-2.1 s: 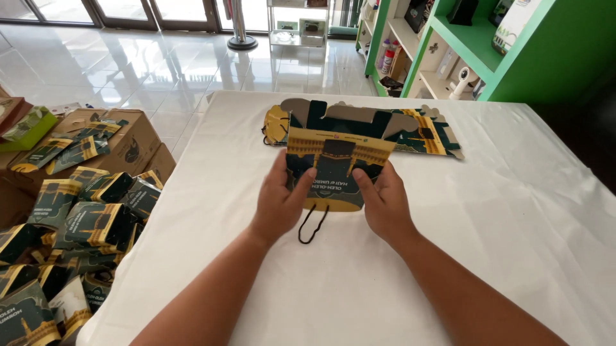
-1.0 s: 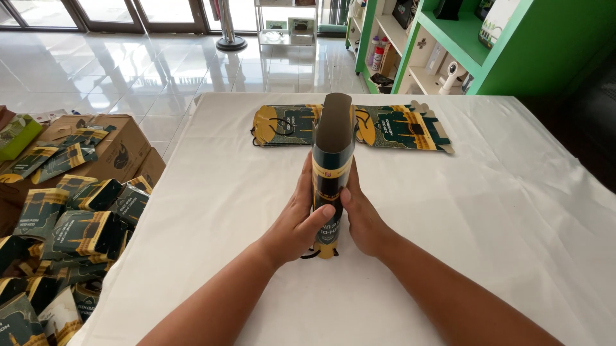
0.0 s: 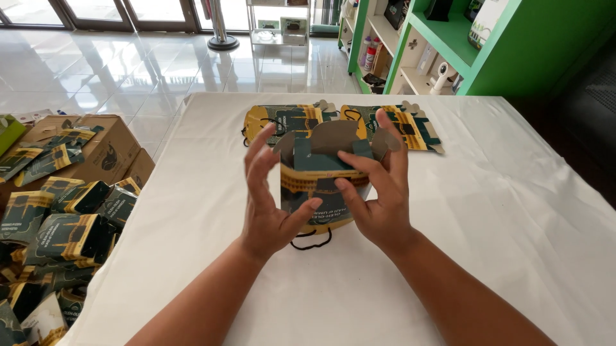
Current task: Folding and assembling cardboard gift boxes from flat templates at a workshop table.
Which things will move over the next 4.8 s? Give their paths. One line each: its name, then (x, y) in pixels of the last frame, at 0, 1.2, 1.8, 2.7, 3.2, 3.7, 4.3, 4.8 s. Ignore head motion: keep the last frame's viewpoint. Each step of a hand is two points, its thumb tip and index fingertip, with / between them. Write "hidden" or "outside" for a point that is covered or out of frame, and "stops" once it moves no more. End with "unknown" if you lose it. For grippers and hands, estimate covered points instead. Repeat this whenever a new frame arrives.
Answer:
green and gold gift box: (325, 181) (324, 182) (321, 178) (326, 178) (325, 179) (314, 178) (329, 168) (328, 170)
left hand: (319, 199)/(270, 143) (288, 169)/(304, 161) (328, 199)/(327, 163) (324, 202)/(321, 183) (322, 201)/(317, 184) (294, 181)/(262, 126) (325, 198)/(311, 161) (333, 211)/(336, 180)
right hand: (341, 178)/(339, 157) (368, 179)/(340, 163) (340, 197)/(356, 153) (330, 195)/(324, 181) (331, 191)/(337, 179) (325, 234)/(346, 185) (337, 178)/(328, 161) (339, 189)/(341, 175)

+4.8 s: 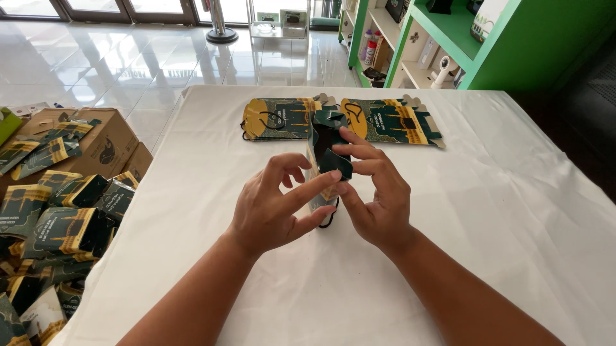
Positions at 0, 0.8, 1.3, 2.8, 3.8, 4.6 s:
green and gold gift box: (327, 163) (325, 165) (323, 165) (330, 170) (316, 161) (316, 173)
left hand: (333, 205)/(335, 174) (322, 197)/(316, 177) (325, 199)/(316, 176) (319, 194)/(304, 189) (294, 176)/(300, 153) (327, 194)/(325, 171)
right hand: (338, 183)/(340, 168) (333, 184)/(315, 173) (332, 185)/(333, 178) (331, 177)/(338, 180) (339, 169)/(327, 145) (323, 179)/(324, 166)

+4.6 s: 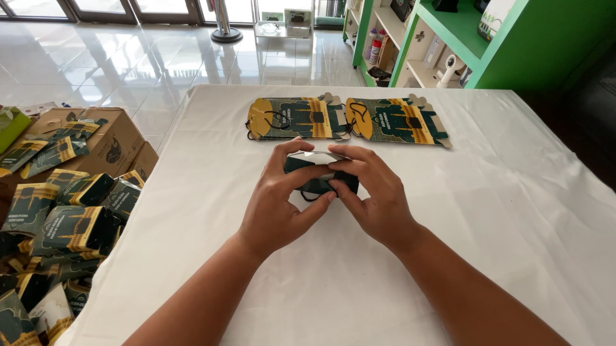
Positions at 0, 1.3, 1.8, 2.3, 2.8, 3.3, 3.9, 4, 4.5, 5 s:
green and gold gift box: (321, 173) (324, 148) (324, 148) (323, 156) (344, 188) (309, 160) (318, 167) (325, 174) stops
left hand: (332, 194)/(331, 172) (304, 168)/(301, 146) (300, 168)/(298, 145) (346, 221)/(321, 146) (346, 230)/(347, 197) (326, 197)/(306, 158) (332, 207)/(311, 167) (333, 211)/(317, 175) stops
right hand: (329, 179)/(330, 166) (349, 165)/(358, 141) (347, 166)/(358, 142) (351, 193)/(336, 157) (375, 161)/(370, 152) (332, 181)/(327, 148) (338, 190)/(336, 141) (339, 184)/(335, 152) (345, 169)/(355, 155) (336, 185)/(346, 153)

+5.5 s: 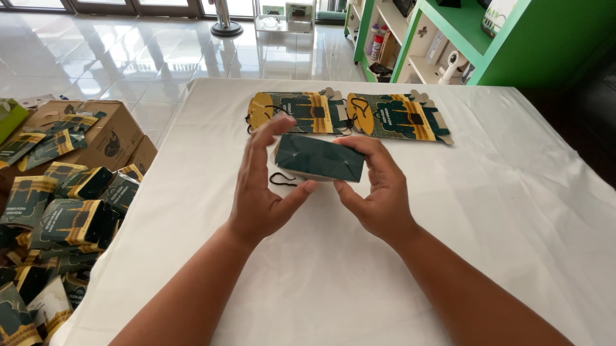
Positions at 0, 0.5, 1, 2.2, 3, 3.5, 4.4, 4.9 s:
green and gold gift box: (320, 159) (333, 178) (329, 176) (355, 139) (321, 163) (318, 161) (314, 159) (320, 163)
left hand: (312, 179)/(284, 123) (335, 201)/(316, 167) (327, 198)/(309, 173) (328, 174)/(297, 143) (317, 199)/(300, 125) (322, 195)/(295, 122) (319, 190)/(289, 124) (340, 199)/(299, 122)
right hand: (336, 180)/(340, 141) (341, 197)/(349, 159) (350, 192)/(350, 174) (378, 140)/(379, 123) (343, 186)/(337, 194) (337, 188)/(332, 186) (468, 120)/(469, 116) (383, 183)/(341, 161)

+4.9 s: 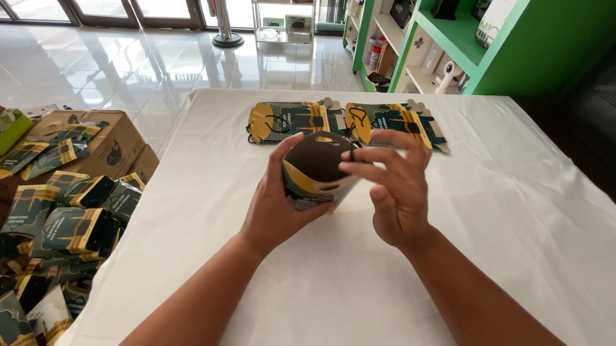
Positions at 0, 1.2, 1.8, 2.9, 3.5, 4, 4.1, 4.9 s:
green and gold gift box: (320, 171) (319, 177) (323, 177) (319, 161) (329, 188) (329, 188) (328, 188) (322, 190)
left hand: (339, 206)/(299, 132) (308, 177)/(305, 144) (307, 179)/(299, 157) (334, 209)/(308, 140) (314, 192)/(324, 161) (316, 194)/(326, 161) (316, 194)/(325, 162) (308, 171)/(319, 160)
right hand: (379, 190)/(340, 169) (349, 171)/(351, 145) (345, 175)/(342, 155) (323, 196)/(328, 151) (315, 209)/(307, 191) (312, 211)/(305, 185) (311, 212)/(306, 182) (308, 206)/(318, 160)

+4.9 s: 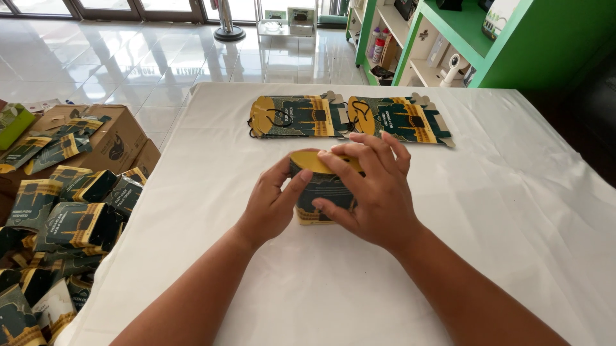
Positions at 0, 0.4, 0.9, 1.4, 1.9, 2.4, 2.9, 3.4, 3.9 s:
green and gold gift box: (325, 185) (316, 179) (328, 175) (333, 177) (324, 179) (325, 178) (329, 178) (326, 170) (333, 161)
left hand: (311, 166)/(323, 156) (289, 160)/(303, 151) (305, 178)/(309, 162) (297, 164)/(313, 170) (310, 166)/(310, 169) (323, 196)/(320, 171) (325, 193)/(328, 178) (317, 171)/(286, 132) (312, 173)/(291, 138)
right hand: (311, 202)/(322, 156) (360, 163)/(346, 154) (359, 160)/(344, 155) (372, 154)/(343, 159) (334, 176)/(331, 176) (340, 170)/(339, 168) (344, 175)/(347, 177) (340, 184)/(383, 115) (338, 167)/(342, 150)

